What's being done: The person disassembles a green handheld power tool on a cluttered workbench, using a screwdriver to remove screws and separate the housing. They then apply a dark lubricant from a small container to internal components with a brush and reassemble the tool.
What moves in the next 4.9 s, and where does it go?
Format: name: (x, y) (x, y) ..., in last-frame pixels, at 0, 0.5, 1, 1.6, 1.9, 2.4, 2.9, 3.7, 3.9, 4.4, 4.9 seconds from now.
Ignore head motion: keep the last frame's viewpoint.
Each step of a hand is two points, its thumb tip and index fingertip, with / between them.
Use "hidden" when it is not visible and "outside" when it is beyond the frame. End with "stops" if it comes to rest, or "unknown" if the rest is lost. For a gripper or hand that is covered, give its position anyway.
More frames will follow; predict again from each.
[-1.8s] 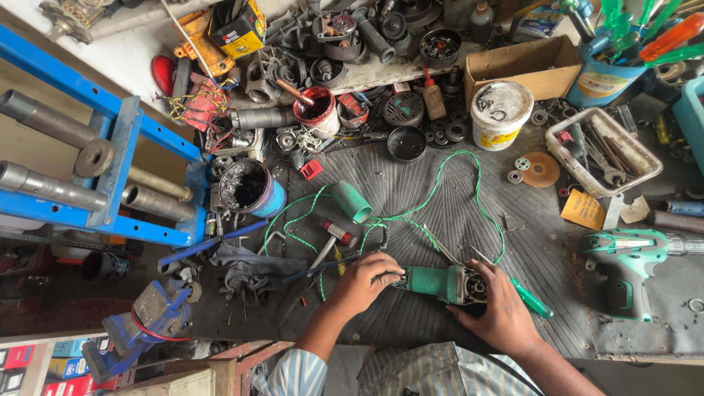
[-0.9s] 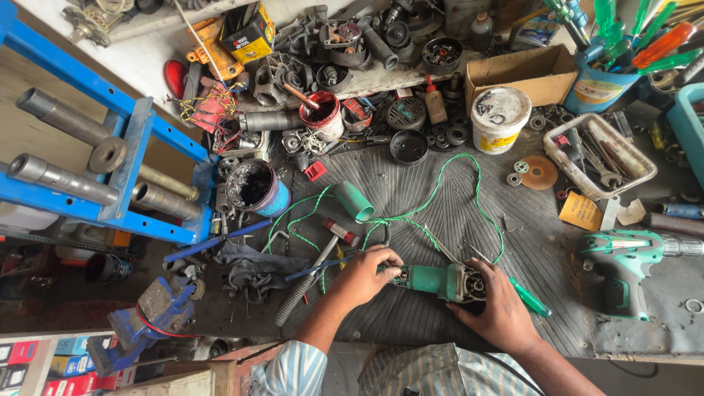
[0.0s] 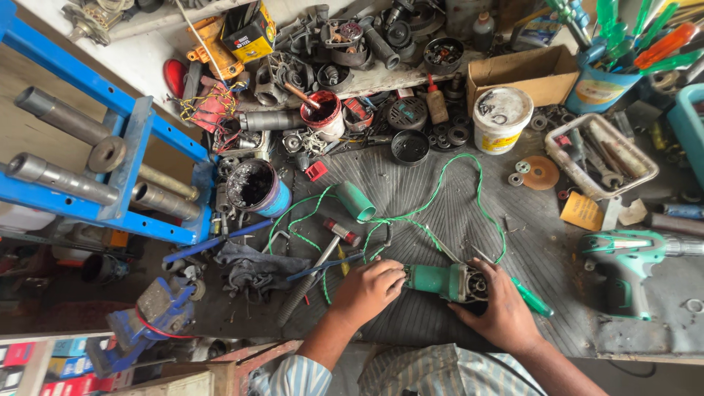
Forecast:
green angle grinder: (437, 280) (435, 282) (424, 288) (436, 282) (439, 280) (440, 280) (440, 281) (438, 300) (446, 300) (437, 290) (433, 291)
left hand: (402, 284)/(400, 276) (402, 284)/(396, 283) (400, 280)/(396, 274) (407, 285)/(407, 277) (405, 278)/(400, 275) (401, 278)/(397, 270) (386, 271)/(381, 258) (372, 293)/(378, 270) (357, 274)/(361, 254) (334, 277)/(335, 268) (383, 253)/(384, 237)
right hand: (453, 307)/(477, 259) (454, 309)/(478, 260) (445, 320)/(468, 269) (455, 311)/(478, 261) (456, 307)/(480, 259) (458, 307)/(482, 258) (460, 309)/(486, 257) (479, 308)/(496, 288) (476, 327)/(490, 273) (457, 312)/(473, 264) (454, 308)/(464, 264)

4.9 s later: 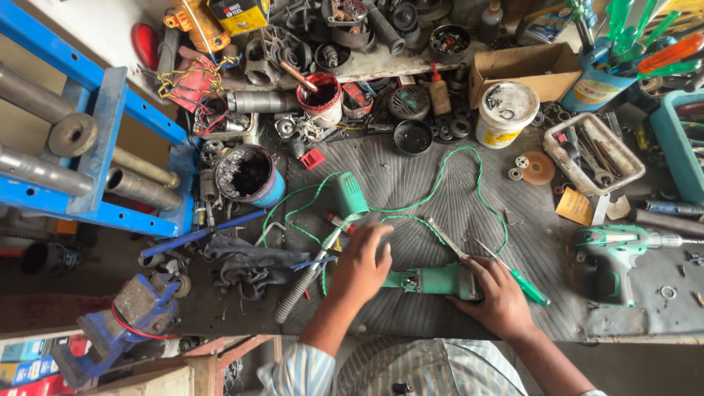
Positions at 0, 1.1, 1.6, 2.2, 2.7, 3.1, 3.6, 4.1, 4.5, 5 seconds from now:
round black dish: (412, 136) (422, 174) (420, 172) (414, 173) stops
left hand: (387, 245)/(388, 230) (420, 198)/(422, 195) (424, 179)/(428, 176) (417, 203)/(413, 199) (394, 276)/(396, 260) (402, 278)/(400, 267) (404, 280)/(404, 271) (404, 285)/(401, 280) (404, 283)/(399, 280) (396, 277)/(394, 273)

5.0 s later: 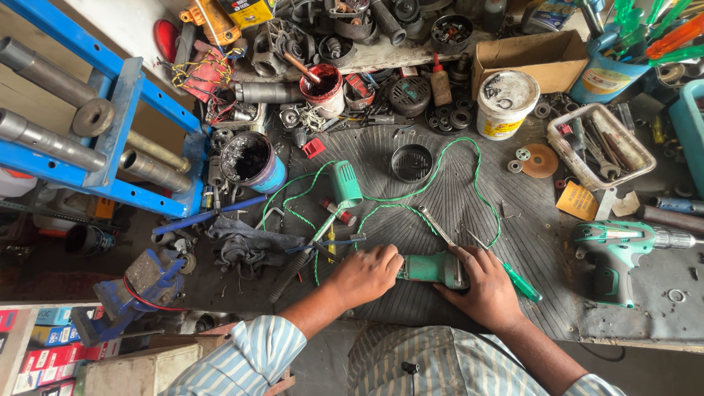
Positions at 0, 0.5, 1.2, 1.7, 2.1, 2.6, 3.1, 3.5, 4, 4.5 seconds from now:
green angle grinder: (422, 268) (423, 268) (423, 268) (423, 268) (422, 267) (422, 268) (423, 268) (426, 267) (432, 268) (427, 283)
left hand: (390, 268)/(388, 263) (394, 269)/(389, 265) (394, 273)/(389, 270) (391, 266)/(389, 263) (397, 266)/(389, 262) (384, 260)/(380, 251) (385, 276)/(371, 245) (348, 271)/(347, 256) (330, 273)/(329, 265) (374, 290)/(375, 279)
right hand: (438, 289)/(452, 243) (438, 289)/(452, 243) (438, 288)/(452, 243) (438, 288)/(451, 243) (438, 287)/(453, 243) (439, 288)/(452, 243) (441, 286)/(454, 244) (444, 285)/(458, 245) (450, 287)/(463, 247) (451, 304)/(468, 272)

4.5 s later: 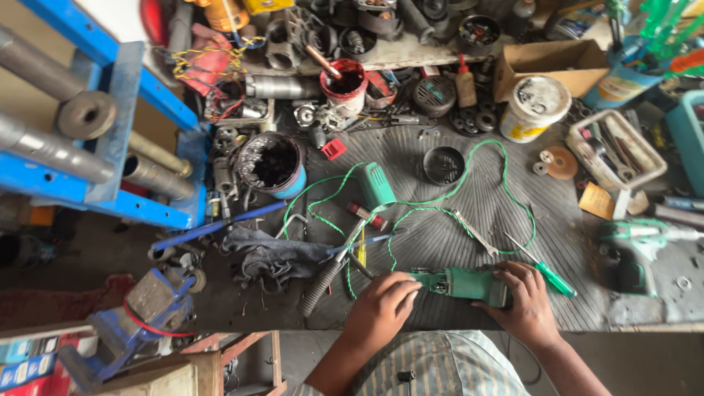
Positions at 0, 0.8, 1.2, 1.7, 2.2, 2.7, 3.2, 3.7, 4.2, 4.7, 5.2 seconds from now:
green angle grinder: (462, 284) (465, 285) (467, 285) (466, 281) (466, 272) (471, 274) (467, 270) (470, 271) (471, 264) stops
left hand: (414, 296)/(416, 284) (437, 293)/(437, 284) (438, 288)/(440, 282) (405, 301)/(410, 297) (403, 311)/(407, 307) (445, 291)/(448, 284) (431, 305)/(440, 262) (401, 273)/(399, 246) (256, 244)/(311, 236) (319, 250)/(339, 250) (473, 298)/(481, 257)
right hand: (477, 302)/(499, 271) (484, 301)/(499, 271) (483, 302)/(497, 270) (480, 303)/(514, 266) (480, 297)/(513, 260) (481, 291)/(511, 259) (516, 247)/(516, 252) (487, 306)/(513, 256) (493, 294)/(514, 258) (489, 292)/(517, 255) (484, 290)/(507, 249)

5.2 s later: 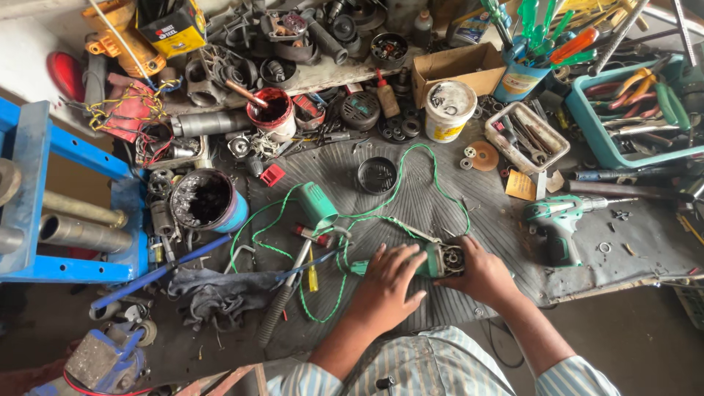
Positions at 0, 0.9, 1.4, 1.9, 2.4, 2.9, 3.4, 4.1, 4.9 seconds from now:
green angle grinder: (420, 262) (425, 254) (432, 254) (420, 257) stops
red and white grease cup with stick: (272, 113) (272, 113) (272, 113) (272, 113) (272, 113) (272, 107) (284, 109) (438, 253) (449, 256)
left hand: (423, 295)/(422, 254) (420, 276)/(409, 237) (408, 274)/(404, 249) (436, 313)/(422, 294) (327, 171)/(286, 150) (303, 112)/(223, 85) (313, 108)/(237, 87) (412, 222)/(395, 190) (456, 283)/(453, 229)
right hand: (436, 285)/(452, 242) (453, 247)/(463, 208) (421, 136)/(488, 84) (424, 130)/(489, 80) (436, 171)/(507, 114) (479, 233)/(548, 186) (460, 241)/(513, 195) (435, 289)/(446, 218) (458, 297)/(449, 220)

